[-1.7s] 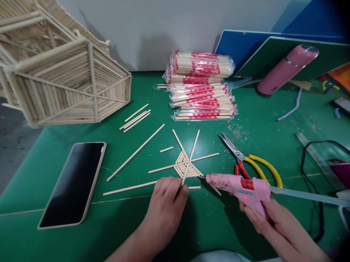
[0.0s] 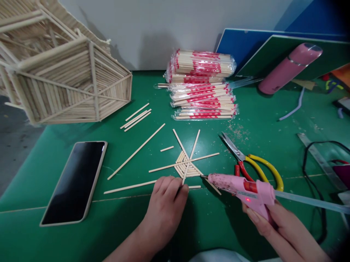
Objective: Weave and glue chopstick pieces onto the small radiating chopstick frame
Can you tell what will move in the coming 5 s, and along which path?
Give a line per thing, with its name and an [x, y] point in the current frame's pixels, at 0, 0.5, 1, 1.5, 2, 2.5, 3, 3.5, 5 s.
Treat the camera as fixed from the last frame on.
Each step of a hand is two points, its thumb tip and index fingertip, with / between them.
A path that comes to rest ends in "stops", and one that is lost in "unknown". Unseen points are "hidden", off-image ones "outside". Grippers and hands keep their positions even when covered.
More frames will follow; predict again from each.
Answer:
pink hot glue gun: [250, 191] [254, 187] [278, 165] [286, 160] [270, 138] stops
short chopstick piece: [192, 187] [193, 186] [194, 182] [195, 177] [193, 178] [194, 178] [194, 177] stops
left hand: [186, 192]/[188, 191] [187, 190]/[189, 191] [189, 188]/[192, 186] [190, 182]/[191, 182] [185, 183]/[182, 186] [185, 182]/[183, 184] [185, 180]/[183, 185] [187, 181]/[185, 172] [180, 178]/[198, 168]
right hand: [252, 218]/[247, 215] [255, 211]/[244, 199] [268, 184]/[268, 179] [276, 176]/[277, 175] [272, 148]/[278, 143] [206, 183]/[205, 171] [204, 179]/[205, 174] [201, 180]/[207, 171] [198, 177]/[206, 168]

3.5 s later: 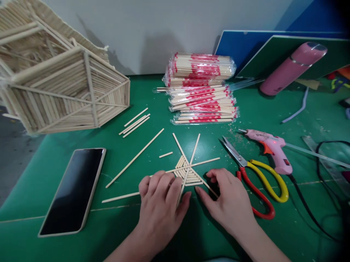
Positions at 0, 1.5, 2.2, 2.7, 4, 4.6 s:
left hand: [186, 190]/[184, 181] [180, 185]/[198, 175] [180, 184]/[198, 175] [181, 184]/[198, 175] [188, 183]/[200, 175] [183, 186]/[199, 175]
right hand: [201, 188]/[207, 178] [198, 184]/[206, 175] [198, 183]/[207, 174] [198, 181]/[205, 172] [198, 181]/[206, 170] [205, 183]/[210, 179]

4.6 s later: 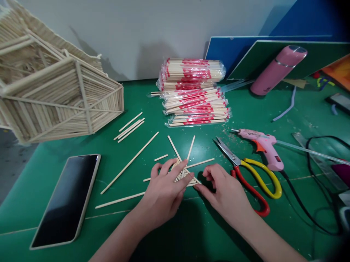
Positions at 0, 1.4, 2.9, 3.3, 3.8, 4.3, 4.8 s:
left hand: [178, 188]/[194, 176] [184, 186]/[195, 177] [182, 185]/[196, 179] [184, 187]/[195, 178] [185, 185]/[194, 177] stops
right hand: [200, 184]/[205, 180] [199, 184]/[205, 184] [196, 186]/[201, 183] [196, 185]/[200, 181] [197, 185]/[200, 180] [201, 186]/[201, 181] [208, 189]/[203, 184]

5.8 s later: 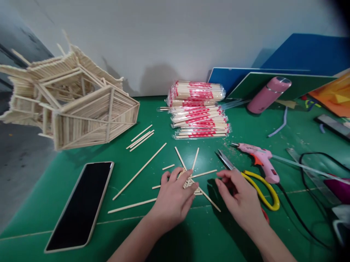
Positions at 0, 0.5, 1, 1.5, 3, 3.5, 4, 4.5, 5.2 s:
right hand: [219, 183]/[218, 178] [237, 168]/[238, 162] [208, 147]/[205, 141] [196, 144]/[193, 142] [167, 100]/[164, 102] [152, 103]/[155, 103] [159, 97]/[154, 98] [210, 124]/[202, 120] [218, 198]/[212, 192]

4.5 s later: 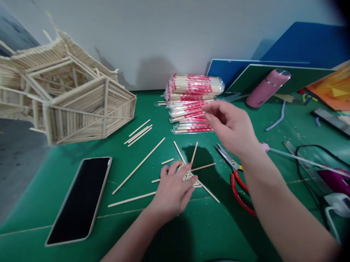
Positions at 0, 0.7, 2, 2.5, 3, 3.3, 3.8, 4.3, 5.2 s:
right hand: [209, 116]/[201, 113] [217, 189]/[211, 184] [167, 101]/[162, 101] [150, 98]/[154, 99] [152, 85]/[150, 86] [186, 95]/[179, 93] [208, 198]/[202, 196] [210, 189]/[208, 190] [205, 201]/[197, 195]

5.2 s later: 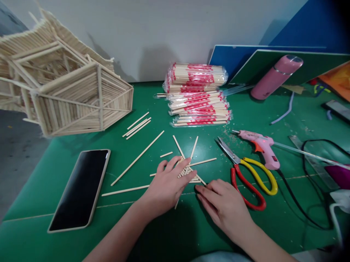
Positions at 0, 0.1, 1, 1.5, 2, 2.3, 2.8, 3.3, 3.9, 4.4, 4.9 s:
scissors with red and yellow handles: [241, 164] [241, 164] [241, 164] [241, 164] [241, 164] [241, 164] [241, 164] [241, 164] [241, 164] [252, 167] [231, 203]
left hand: [186, 181]/[197, 175] [186, 181]/[197, 175] [184, 182]/[197, 179] [185, 183]/[197, 179] [184, 180]/[198, 167] [186, 184]/[193, 166] [189, 187]/[199, 180] [211, 209]/[216, 221] [216, 209]/[213, 215] [195, 196]/[194, 204] [189, 189]/[192, 189]
right hand: [203, 195]/[195, 188] [202, 195]/[194, 187] [202, 193]/[193, 185] [202, 192]/[194, 185] [203, 195]/[194, 186] [213, 191]/[209, 185] [212, 183]/[207, 179] [216, 205]/[206, 198] [257, 192]/[253, 177] [262, 182]/[260, 179] [236, 243]/[232, 194]

